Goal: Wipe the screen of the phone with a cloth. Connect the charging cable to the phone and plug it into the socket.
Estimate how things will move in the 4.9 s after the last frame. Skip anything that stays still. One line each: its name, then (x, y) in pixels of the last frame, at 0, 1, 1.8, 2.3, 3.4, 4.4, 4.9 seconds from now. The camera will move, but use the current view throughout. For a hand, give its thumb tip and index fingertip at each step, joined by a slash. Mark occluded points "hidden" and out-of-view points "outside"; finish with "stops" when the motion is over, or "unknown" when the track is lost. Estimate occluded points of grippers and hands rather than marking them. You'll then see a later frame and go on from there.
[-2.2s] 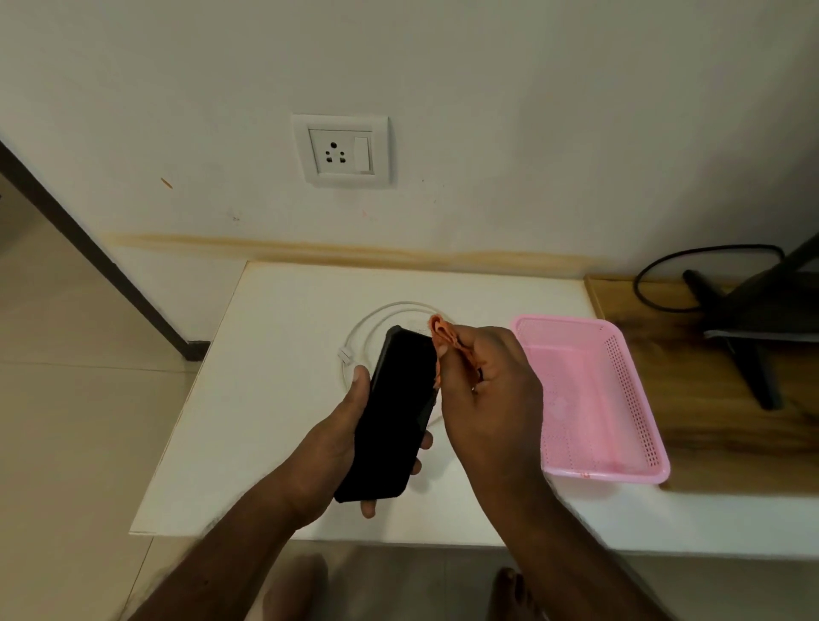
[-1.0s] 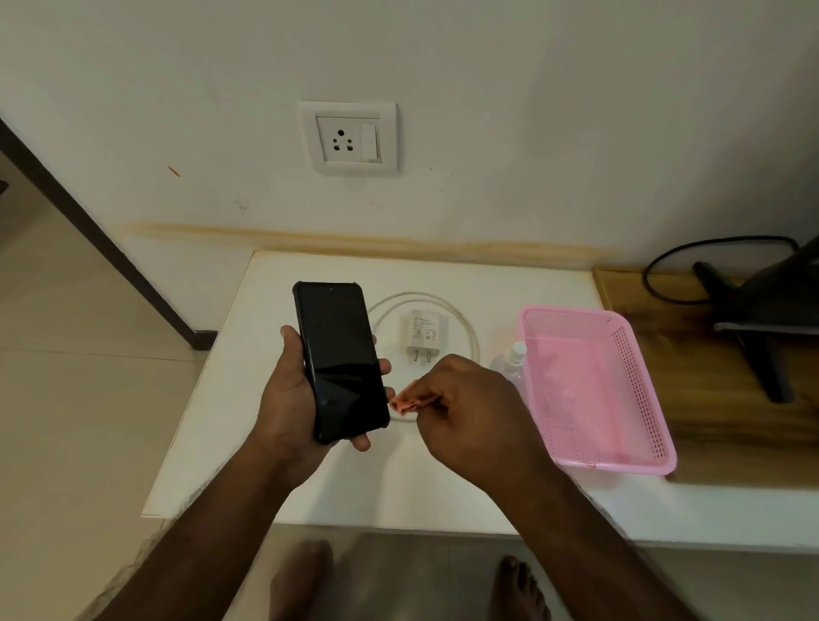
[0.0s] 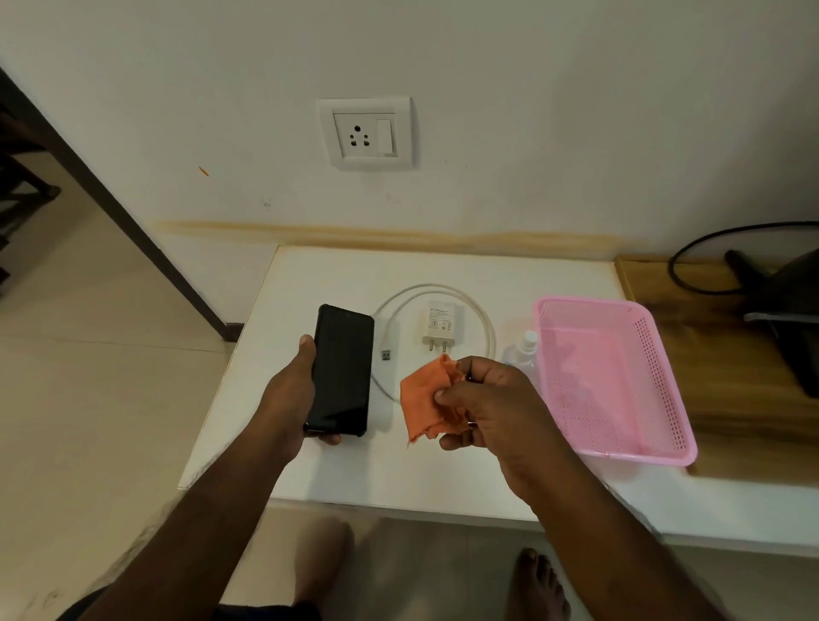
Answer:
black smartphone: (340, 370) (327, 382) stops
orange cloth: (429, 398) (438, 413) (714, 326) (604, 335) (591, 342) (599, 329) (607, 341)
left hand: (304, 339)/(325, 369) (324, 349)/(301, 381) (426, 363)/(389, 335) (485, 411)/(460, 350) (482, 404)/(449, 354) (477, 404)/(447, 365) (475, 403)/(446, 361)
right hand: (437, 389)/(435, 376) (428, 399)/(424, 388) (638, 322)/(641, 307) (600, 340)/(592, 323) (580, 342)/(586, 348) (587, 346)/(584, 331) (567, 384)/(583, 372)

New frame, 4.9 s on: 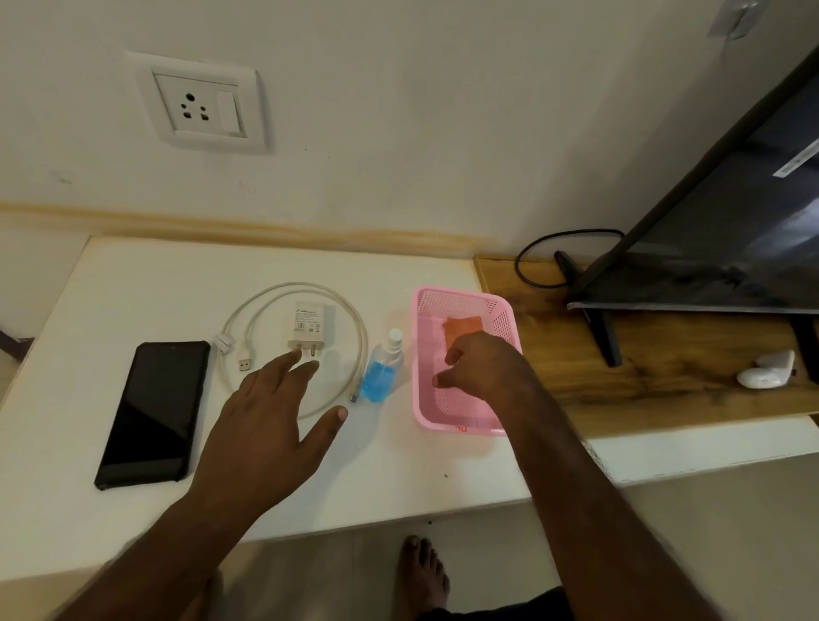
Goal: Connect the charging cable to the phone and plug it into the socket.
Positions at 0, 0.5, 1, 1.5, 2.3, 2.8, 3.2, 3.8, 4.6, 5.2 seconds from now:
small spray bottle with blue liquid: (383, 369) (383, 369) (383, 369) (379, 373) (346, 377) (339, 372) (356, 346) (447, 303) (437, 306) (437, 306)
left hand: (342, 409)/(312, 366) (341, 414)/(305, 343) (343, 421)/(302, 351) (370, 413)/(331, 349) (360, 409)/(329, 366) (354, 404)/(325, 366) (362, 396)/(327, 343) (335, 424)/(307, 365) (273, 386)/(240, 354) (223, 432)/(130, 389)
right hand: (434, 377)/(448, 364) (438, 317)/(435, 283) (397, 329)/(401, 299) (384, 347)/(389, 318) (347, 357)/(367, 300) (346, 348)/(368, 291) (343, 346)/(371, 308) (432, 305)/(460, 284) (409, 284)/(423, 267) (343, 386)/(360, 358)

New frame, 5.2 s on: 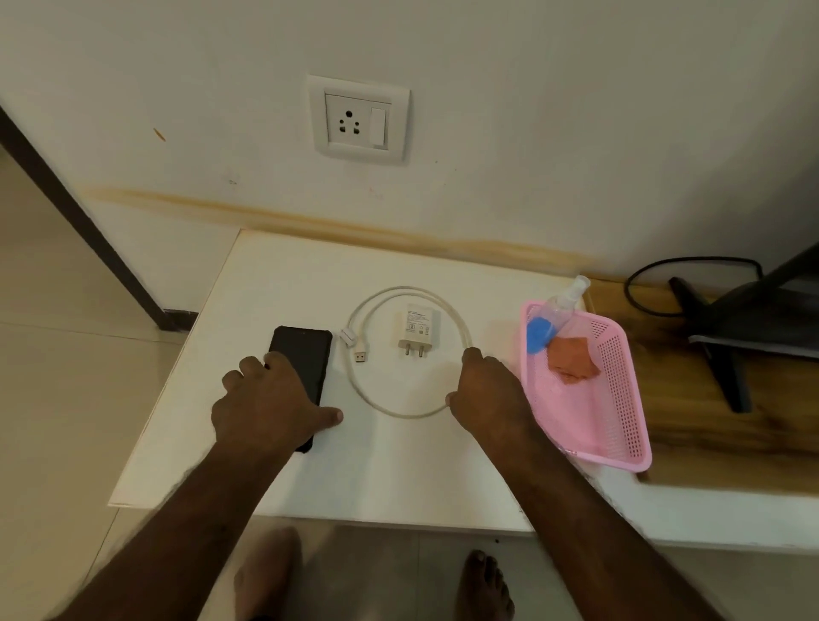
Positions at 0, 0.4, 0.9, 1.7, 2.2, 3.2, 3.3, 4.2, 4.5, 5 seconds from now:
black smartphone: (299, 371) (297, 380) (251, 313) hidden hidden hidden hidden (252, 324) (283, 345) (259, 352)
white charging cable: (416, 289) (414, 289) (396, 241) outside outside outside outside (352, 574) stops
left hand: (342, 415)/(268, 365) (329, 413)/(265, 390) (310, 333)/(222, 321) unknown
right hand: (447, 389)/(465, 365) (455, 385)/(477, 362) (456, 300)/(453, 272) unknown

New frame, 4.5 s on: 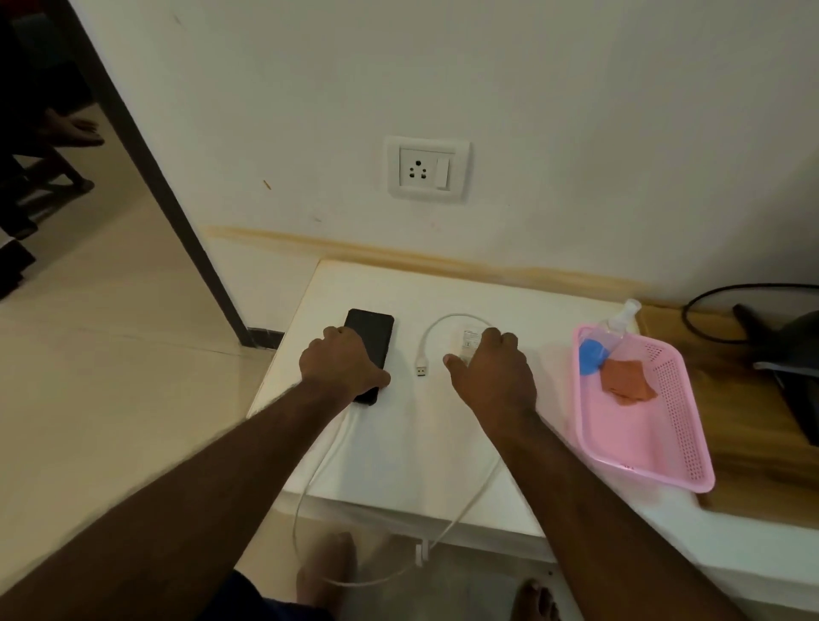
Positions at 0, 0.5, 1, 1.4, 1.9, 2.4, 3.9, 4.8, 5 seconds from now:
white charging cable: (425, 548) (425, 548) (425, 548) (425, 548) (462, 539) (478, 554) (481, 548) (507, 487) (500, 518)
white charger adapter: (471, 342) (468, 341) (409, 349) (367, 311) (393, 310) (437, 330) (442, 344) (412, 317) (418, 324)
left hand: (385, 380)/(345, 348) (394, 355)/(352, 339) (410, 336)/(411, 342) (374, 316)/(366, 300) (398, 331)/(393, 298) (431, 344)/(427, 314) (437, 357)/(439, 327) (408, 328)/(411, 295) (414, 331)/(418, 301)
right hand: (448, 354)/(486, 343) (457, 352)/(484, 345) (397, 385)/(428, 344) (401, 350)/(431, 354) (447, 343)/(441, 343) (501, 327)/(490, 320) (471, 336)/(477, 328) (449, 338)/(481, 290) (429, 352)/(448, 303)

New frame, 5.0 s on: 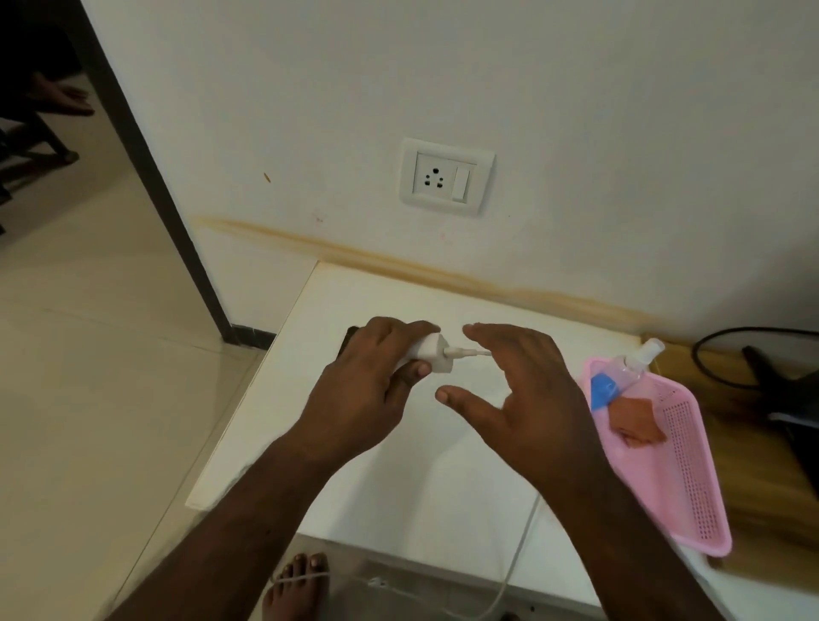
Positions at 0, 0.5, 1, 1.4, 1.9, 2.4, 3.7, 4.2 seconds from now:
white charging cable: (505, 583) outside (471, 511) (439, 449) (426, 439) (420, 440) (405, 454) (405, 454)
white charger adapter: (429, 352) (417, 321) (466, 231) (431, 210) (428, 208) (427, 203) stops
left hand: (423, 360)/(429, 326) (390, 319)/(361, 279) (387, 416)/(337, 372) (390, 408)/(341, 362) (393, 406)/(335, 359) (394, 406)/(338, 364) stops
right hand: (440, 388)/(464, 331) (419, 333)/(433, 323) (460, 243)/(453, 261) (422, 223)/(422, 220) (419, 215)/(423, 216) (417, 208)/(420, 219) (454, 196)/(457, 223) (456, 189)/(464, 221)

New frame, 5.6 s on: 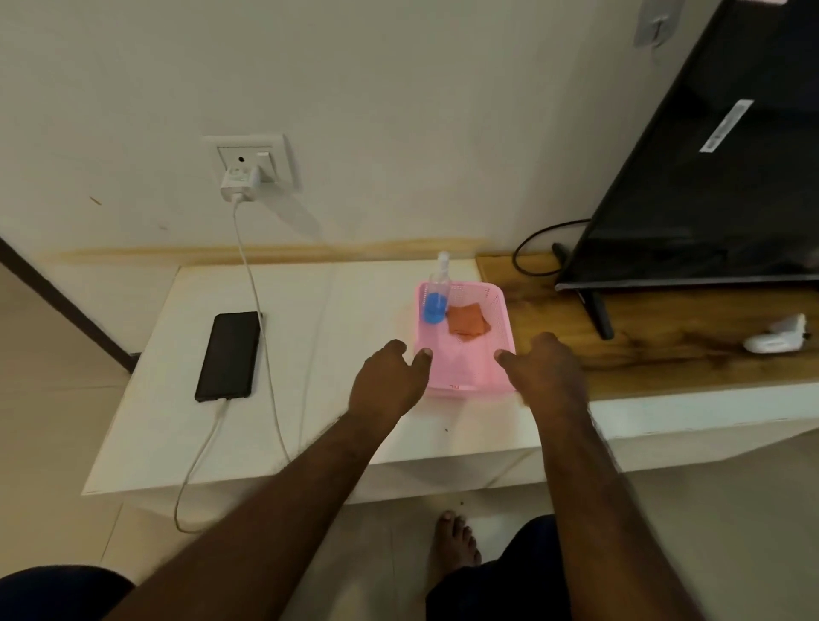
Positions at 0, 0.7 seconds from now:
pink plastic basket: (465, 338) (468, 313)
left hand: (425, 350)/(401, 351) (430, 352)/(431, 349)
right hand: (499, 353)/(532, 353) (499, 354)/(515, 349)

